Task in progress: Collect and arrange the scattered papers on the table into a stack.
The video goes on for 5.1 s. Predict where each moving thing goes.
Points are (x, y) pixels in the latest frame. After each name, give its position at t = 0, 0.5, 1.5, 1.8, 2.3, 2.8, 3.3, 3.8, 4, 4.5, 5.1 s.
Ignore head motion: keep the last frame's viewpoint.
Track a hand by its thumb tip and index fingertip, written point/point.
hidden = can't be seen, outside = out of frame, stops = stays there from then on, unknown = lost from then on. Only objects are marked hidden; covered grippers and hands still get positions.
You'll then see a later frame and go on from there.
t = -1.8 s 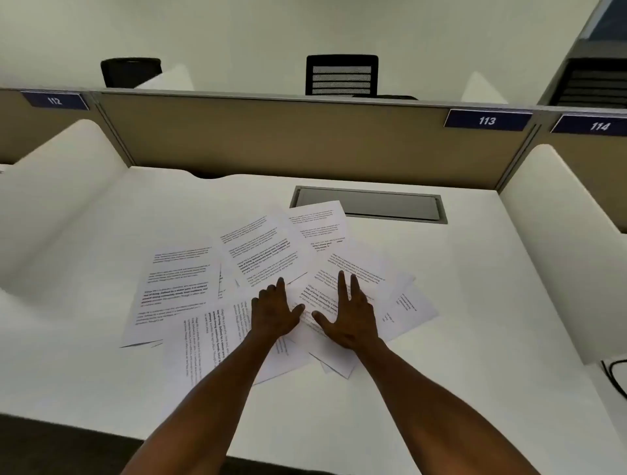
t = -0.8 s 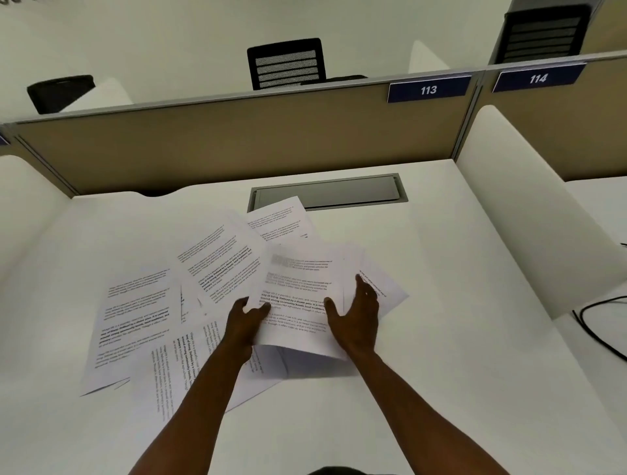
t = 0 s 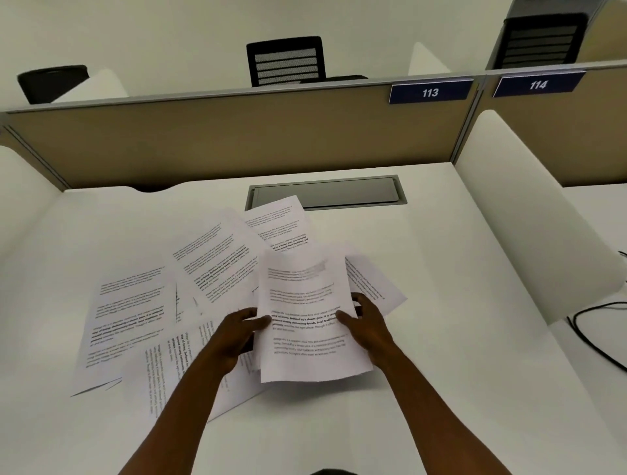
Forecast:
stack of printed white papers: (309, 315) (365, 289) (371, 291) (366, 294) (388, 303) (375, 305) (361, 311) (359, 310) (359, 312) (358, 311) (360, 300)
printed white sheet: (372, 286) (297, 295) (296, 253) (293, 199) (362, 308) (377, 304) hidden hidden hidden hidden hidden
bunch of printed white sheets: (218, 262) (218, 262) (218, 262) (218, 262) (218, 262) (218, 262) (218, 262) (218, 262) (218, 253) (215, 254) (216, 244)
left hand: (270, 319)/(270, 317) (283, 290)/(286, 289) (274, 243)/(270, 237) (281, 203)/(281, 195) (355, 275)/(360, 266) (338, 303)/(323, 292) (324, 306)/(307, 294) (265, 280)/(249, 261) (262, 280)/(256, 254) (266, 278)/(262, 238) (245, 258)/(224, 230)
right hand: (338, 311)/(342, 295) (387, 312)/(396, 294) (396, 315)/(403, 300) (391, 316)/(400, 298) (394, 317)/(401, 303) (403, 318)/(397, 313) (383, 308)/(391, 297) (389, 314)/(396, 297) (388, 316)/(397, 299) (386, 315)/(395, 298) (274, 257)/(282, 246)

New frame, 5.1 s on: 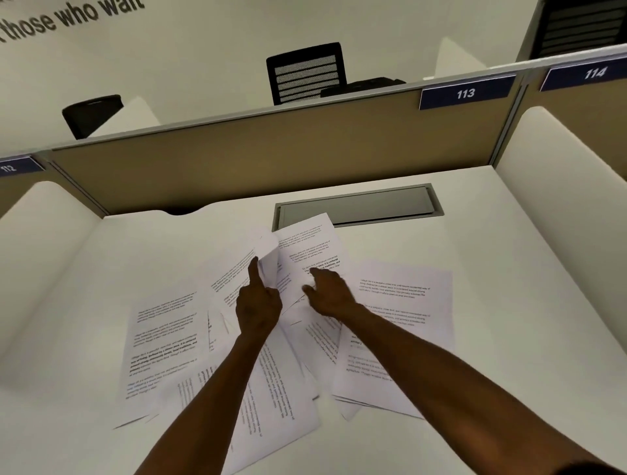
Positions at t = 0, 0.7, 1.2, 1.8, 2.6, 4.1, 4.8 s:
stack of printed white papers: (397, 333) (397, 333) (397, 333) (397, 333) (405, 337) (447, 327) (519, 328)
bunch of printed white sheets: (245, 274) (245, 265) (263, 269) (336, 243) (404, 333) hidden hidden
printed white sheet: (321, 343) (321, 343) (321, 343) (321, 343) (321, 343) (321, 343) (369, 329)
left hand: (276, 286)/(253, 258) (273, 291)/(249, 270) (298, 301)/(292, 268) (304, 269)/(296, 254) (368, 343)/(344, 313) (406, 312)/(398, 284) (390, 364)/(381, 318)
right hand: (304, 284)/(313, 270) (291, 280)/(303, 274) (288, 257)/(297, 266) (374, 274)/(371, 254) (427, 351)/(445, 337) (484, 332)/(493, 302) (552, 347)/(572, 321)

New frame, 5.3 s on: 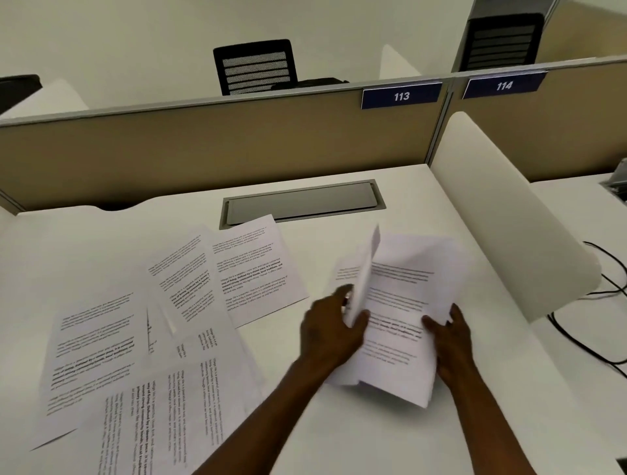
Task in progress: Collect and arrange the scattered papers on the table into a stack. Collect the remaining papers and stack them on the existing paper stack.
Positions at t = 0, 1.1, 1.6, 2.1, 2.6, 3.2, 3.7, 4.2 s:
stack of printed white papers: (402, 315) (358, 315) stops
printed white sheets: (255, 269) (255, 269) (255, 269) (241, 265) (216, 286) (209, 292) (202, 239) (123, 326)
bunch of printed white sheets: (93, 357) (93, 357) (93, 357) (93, 357) (93, 357) (93, 357) (97, 345) (68, 348)
left hand: (367, 308)/(348, 280) (308, 293)/(288, 273) (267, 308)/(237, 291) (217, 304)/(190, 288) (211, 328)/(190, 296) (189, 336)/(172, 308) (75, 372)/(40, 381) (59, 363)/(45, 369)
right hand: (421, 320)/(433, 297) (406, 318)/(436, 300) (273, 289)/(295, 261) (270, 278)/(271, 258) (241, 297)/(254, 259) (242, 280)/(242, 270) (248, 260)/(244, 244) (158, 332)/(171, 310)

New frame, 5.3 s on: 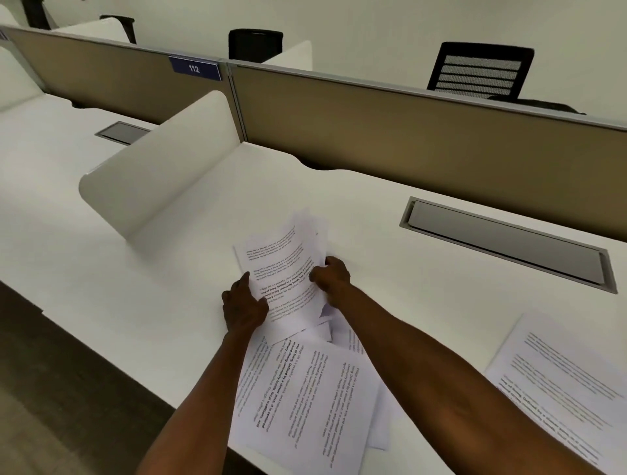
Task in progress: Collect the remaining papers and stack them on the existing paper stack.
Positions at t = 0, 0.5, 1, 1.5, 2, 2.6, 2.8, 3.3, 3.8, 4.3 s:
stack of printed white papers: (558, 397) (558, 397) (558, 397) (558, 397) (558, 397) (545, 430) (538, 427) (541, 418) stops
printed white sheets: (284, 276) (341, 206) (431, 339) (542, 388) (557, 425) hidden hidden hidden hidden hidden
fanned bunch of printed white sheets: (304, 397) (311, 385) (325, 379) (325, 379) (325, 379) (325, 379) (325, 379) (334, 389) (348, 390) (342, 379)
left hand: (265, 298)/(245, 273) (335, 366)/(321, 323) (367, 280)/(387, 292) (502, 362)/(498, 325) (506, 402)/(515, 364) (510, 401)/(488, 345) (509, 408)/(479, 341) (362, 363)/(367, 317) (358, 365)/(340, 316) (353, 345)/(327, 290)
right hand: (311, 275)/(317, 265) (365, 228)/(371, 208) (485, 349)/(497, 321) (622, 426)/(623, 404) (622, 456)/outside (595, 440)/outside (592, 444)/outside (470, 420)/(477, 392) (356, 468)/(360, 392) (374, 445)/(375, 408)

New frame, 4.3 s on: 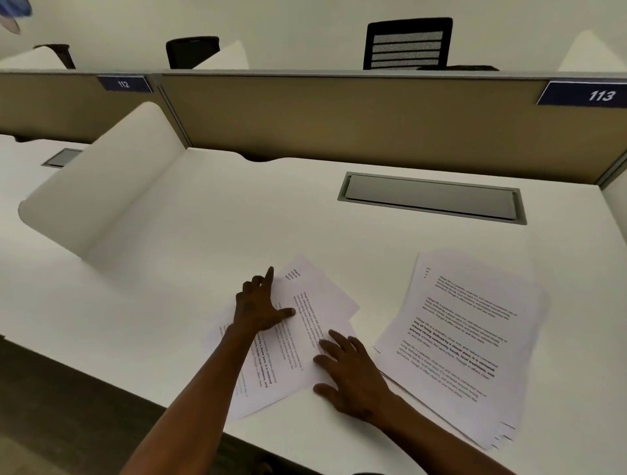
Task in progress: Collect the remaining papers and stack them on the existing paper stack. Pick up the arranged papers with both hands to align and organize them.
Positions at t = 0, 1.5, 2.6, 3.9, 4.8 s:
stack of printed white papers: (460, 341) (460, 341) (464, 348) (404, 326) (354, 276)
fanned bunch of printed white sheets: (279, 338) (358, 314) hidden hidden hidden
left hand: (295, 310)/(268, 267) (330, 294)/(324, 257) (440, 326)/(407, 293) (390, 312)/(397, 301) (331, 292)/(311, 263)
right hand: (314, 389)/(317, 359) (400, 315)/(401, 295) (491, 348)/(546, 346) (460, 316)/(455, 324) (389, 288)/(397, 266)

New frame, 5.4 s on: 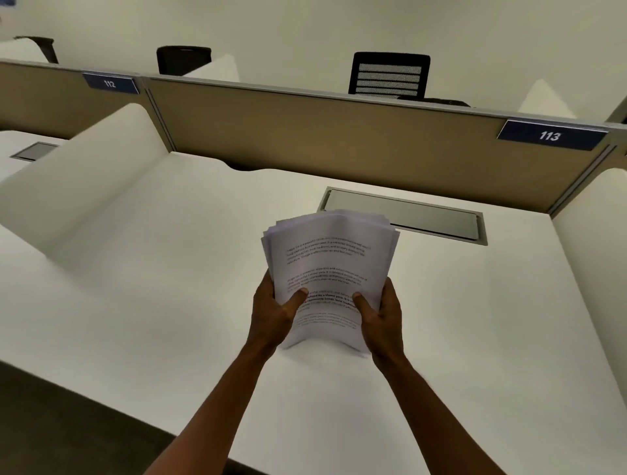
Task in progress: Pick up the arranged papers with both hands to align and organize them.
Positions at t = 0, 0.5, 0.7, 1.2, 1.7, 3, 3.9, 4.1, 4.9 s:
stack of printed white papers: (328, 282) (325, 286) (325, 282) (330, 285) (332, 283) (336, 309) (345, 295) (351, 288) (323, 290)
left hand: (307, 288)/(293, 265) (296, 291)/(283, 266) (289, 285)/(279, 262) (300, 302)/(295, 283) (304, 247)/(291, 189) (287, 299)/(285, 286) (296, 273)/(247, 209) (326, 277)/(331, 232) (297, 289)/(299, 280)
right hand: (355, 291)/(365, 270) (359, 292)/(366, 280) (364, 288)/(370, 278) (358, 301)/(371, 282) (376, 273)/(369, 263) (380, 320)/(388, 304) (393, 298)/(394, 286) (390, 274)/(387, 273) (362, 303)/(361, 288)

